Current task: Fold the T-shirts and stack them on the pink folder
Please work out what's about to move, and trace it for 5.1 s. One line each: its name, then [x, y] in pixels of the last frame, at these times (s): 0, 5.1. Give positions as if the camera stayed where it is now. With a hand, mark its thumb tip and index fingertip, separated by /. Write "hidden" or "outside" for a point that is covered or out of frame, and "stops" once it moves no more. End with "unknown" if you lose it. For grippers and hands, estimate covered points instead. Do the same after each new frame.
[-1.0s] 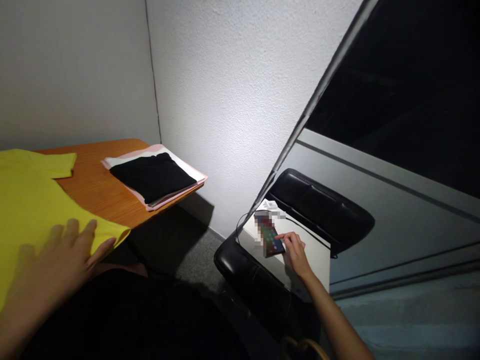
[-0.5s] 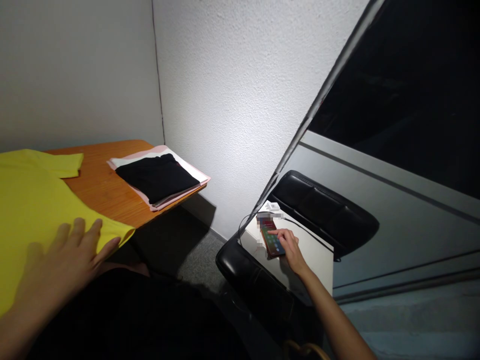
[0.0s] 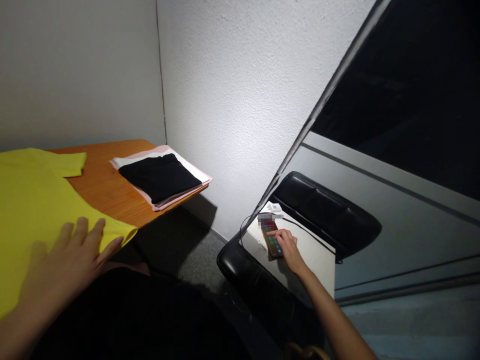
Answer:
yellow T-shirt: [36, 205] [50, 272]
right hand: [281, 236]/[275, 240] outside

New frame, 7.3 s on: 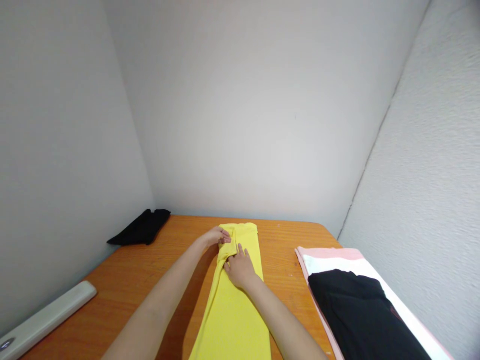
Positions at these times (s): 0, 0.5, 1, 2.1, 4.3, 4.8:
yellow T-shirt: [235, 295] [228, 308] [228, 308] [216, 337] [235, 311] outside
left hand: [234, 236]/[233, 234] [226, 249]/[235, 238] [228, 243]/[233, 234] [221, 271]/[226, 258] unknown
right hand: [225, 264]/[227, 253] [218, 277]/[218, 258] [214, 285]/[221, 262] [227, 342]/[230, 298] [257, 323]/[267, 322] [378, 318]/[394, 319]

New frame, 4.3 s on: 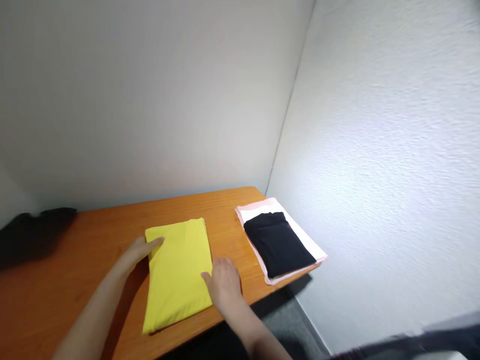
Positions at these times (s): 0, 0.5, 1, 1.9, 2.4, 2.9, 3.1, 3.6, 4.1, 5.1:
yellow T-shirt: [179, 272] [247, 232] [282, 233] [278, 237] stops
black T-shirt with white logo: [34, 235] [34, 235] [34, 235] [34, 235] [24, 241] [150, 264] [145, 292] [150, 297] [156, 298] outside
right hand: [206, 274]/[215, 270] [277, 232]/[285, 229] [301, 235]/[307, 233] unknown

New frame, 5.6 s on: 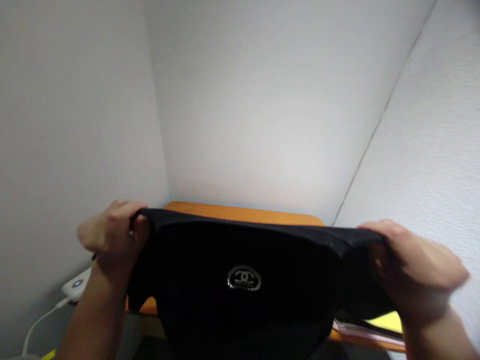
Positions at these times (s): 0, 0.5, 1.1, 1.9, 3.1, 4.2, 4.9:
black T-shirt with white logo: [244, 295] [234, 280] [235, 272] [233, 270] [240, 271] [213, 273] [217, 276]
left hand: [142, 218]/[139, 210] [215, 213]/[214, 215] [218, 224]/[214, 218] [221, 222]/[220, 214] [296, 322]/[288, 318] [165, 308]/[164, 308] [169, 311]/[176, 299]
right hand: [363, 241]/[356, 237] [261, 217]/[262, 216] [256, 228]/[261, 222] [256, 225]/[262, 220] unknown

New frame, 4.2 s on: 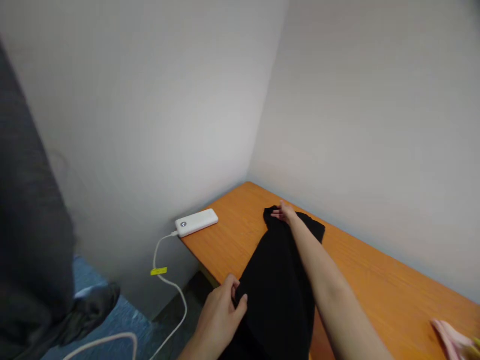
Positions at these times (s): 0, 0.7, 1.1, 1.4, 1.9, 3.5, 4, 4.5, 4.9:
black T-shirt with white logo: [281, 280] [284, 285] [300, 298] [305, 304] [296, 281] hidden [318, 312] [319, 336] [336, 304]
left hand: [242, 295]/[240, 293] [243, 300]/[249, 290] [265, 335]/[284, 322] [288, 297]/[289, 286] [283, 216]/[276, 211] unknown
right hand: [276, 201]/[275, 204] [287, 231]/[294, 222] [304, 254]/[309, 240] [305, 246]/[311, 236] [295, 242]/[304, 230] unknown

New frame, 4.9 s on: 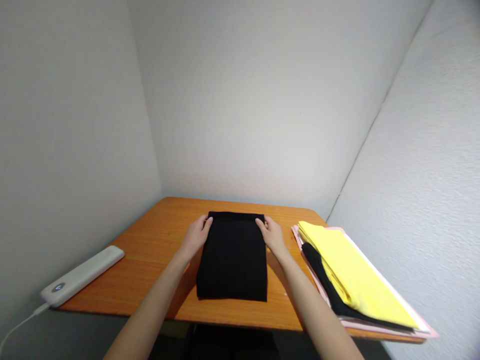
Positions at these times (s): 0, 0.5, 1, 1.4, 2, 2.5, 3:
black T-shirt with white logo: [233, 256] [229, 255] [304, 240] [357, 264] [356, 276] [356, 278] [350, 275]
right hand: [257, 222]/[260, 227] [244, 258]/[258, 255] [328, 238]/[338, 234] [381, 263]/[391, 262] [335, 260]/[337, 243] [324, 266]/[328, 248] [324, 268]/[329, 249]

